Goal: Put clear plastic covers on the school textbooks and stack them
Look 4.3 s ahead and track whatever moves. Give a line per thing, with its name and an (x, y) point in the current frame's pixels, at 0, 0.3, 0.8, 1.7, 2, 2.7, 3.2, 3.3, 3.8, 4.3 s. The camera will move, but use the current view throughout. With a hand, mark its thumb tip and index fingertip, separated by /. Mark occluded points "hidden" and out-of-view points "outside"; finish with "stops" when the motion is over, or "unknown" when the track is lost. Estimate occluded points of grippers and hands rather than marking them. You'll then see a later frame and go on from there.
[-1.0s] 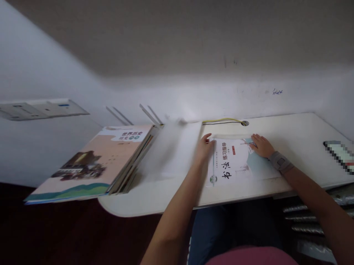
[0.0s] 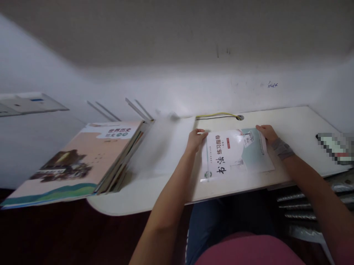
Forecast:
white and teal calligraphy book: (236, 153) (236, 155) (234, 155) (252, 143) (277, 121) (284, 119) (282, 122) stops
clear plastic book cover: hidden hidden hidden hidden hidden hidden (168, 145) (167, 146) (186, 147) (225, 138)
left hand: (208, 133)/(206, 133) (208, 138)/(207, 134) (225, 143)/(222, 135) (234, 161)/(234, 152) (265, 136)/(263, 132) (277, 133)/(272, 126) (188, 150)/(184, 151) (187, 153)/(183, 157) (203, 141)/(204, 138) (172, 159)/(169, 148)
right hand: (255, 125)/(258, 134) (252, 130)/(257, 131) (235, 142)/(233, 135) (254, 144)/(256, 130) (253, 168)/(252, 156) (255, 167)/(253, 158) (256, 169)/(256, 159) (256, 170)/(254, 160) (213, 173)/(224, 152) (283, 162)/(276, 153)

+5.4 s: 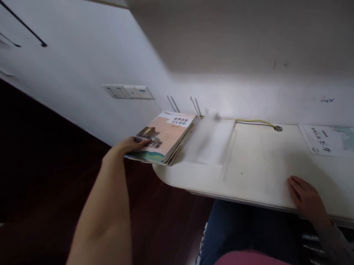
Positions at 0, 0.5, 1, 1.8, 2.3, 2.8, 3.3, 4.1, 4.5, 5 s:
pink world history book: (163, 136) (158, 133) (192, 108) (290, 152) (245, 154) (248, 158) (249, 155) (248, 161) stops
left hand: (156, 138)/(143, 143) (137, 126)/(131, 131) (181, 148)/(173, 143) (236, 176)/(237, 168) (231, 178)/(236, 172) (222, 173)/(227, 165) (225, 161)/(225, 153) (224, 149)/(226, 147) (224, 141)/(223, 136) (227, 135)/(228, 127)
right hand: (290, 189)/(287, 180) (290, 188)/(287, 181) (285, 189)/(284, 175) (310, 176)/(307, 168) (245, 173)/(240, 159) (241, 178)/(237, 164) (248, 175)/(246, 156) (233, 189)/(232, 172) (231, 190)/(232, 171) (225, 195)/(229, 172)

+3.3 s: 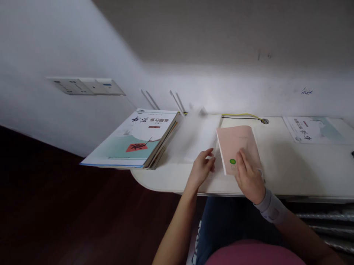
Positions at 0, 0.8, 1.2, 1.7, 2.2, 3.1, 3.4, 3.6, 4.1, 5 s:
pink world history book: (239, 150) (238, 156) (238, 155) (237, 154) (239, 157) (239, 158) (242, 153) (249, 154) stops
left hand: (214, 158)/(214, 149) (213, 145)/(215, 144) (212, 138)/(210, 133) (215, 131)/(216, 122) (237, 164)/(229, 153) (203, 163)/(204, 154) (252, 175)/(243, 151) (282, 175)/(284, 157) (280, 186)/(280, 173) (292, 195)/(289, 176)
right hand: (239, 170)/(236, 151) (225, 185)/(223, 168) (222, 186)/(223, 167) (216, 192)/(220, 169) (267, 172)/(267, 162) (221, 201)/(225, 174) (255, 186)/(262, 162) (296, 178)/(291, 159) (285, 192)/(283, 175) (292, 190)/(291, 172)

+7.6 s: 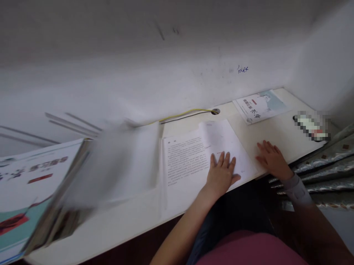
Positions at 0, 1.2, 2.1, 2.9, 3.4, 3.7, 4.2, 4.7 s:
pink world history book: (205, 162) (207, 159) (209, 160) (211, 161) (210, 157) (211, 156) (213, 155) (215, 155)
left hand: (239, 175)/(234, 159) (250, 172)/(244, 152) (247, 174)/(239, 154) (184, 180)/(171, 166) (175, 180)/(165, 168) (177, 180)/(168, 168) stops
right hand: (255, 158)/(256, 146) (251, 165)/(256, 145) (251, 165)/(254, 147) (228, 182)/(228, 162) (228, 182)/(231, 161) (229, 180)/(232, 159) (225, 182)/(226, 161) (223, 184)/(223, 162)

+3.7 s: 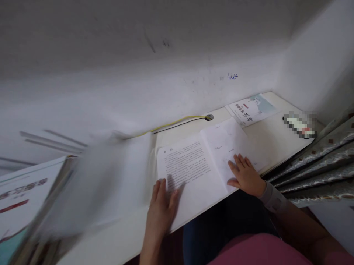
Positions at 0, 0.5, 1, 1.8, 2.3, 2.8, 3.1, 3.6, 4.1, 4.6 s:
clear plastic book cover: (202, 165) (202, 165) (202, 165) (205, 168) (195, 158) (196, 167) (196, 170) stops
pink world history book: (208, 162) (210, 161) (212, 160) (213, 164) (223, 162) (234, 159) stops
left hand: (175, 191)/(164, 179) (178, 192)/(168, 180) (177, 192)/(166, 180) (154, 207)/(150, 208) (173, 158)/(172, 163) unknown
right hand: (228, 184)/(229, 163) (224, 187)/(223, 165) (223, 189)/(221, 167) (218, 197)/(214, 174) (212, 181)/(209, 156) (253, 156)/(244, 151) (253, 156)/(246, 149) (257, 156)/(254, 150) (256, 156)/(254, 149) (255, 156)/(251, 146)

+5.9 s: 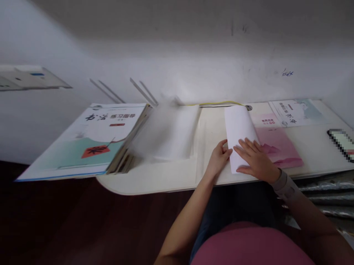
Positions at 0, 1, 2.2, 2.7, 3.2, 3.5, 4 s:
left hand: (232, 149)/(229, 140) (220, 157)/(211, 146) (226, 163)/(225, 153) stops
right hand: (236, 169)/(232, 149) (228, 173)/(225, 159) (237, 159)/(233, 144) (252, 176)/(243, 163) (251, 172)/(245, 160) (250, 173)/(244, 163) (249, 173)/(243, 165)

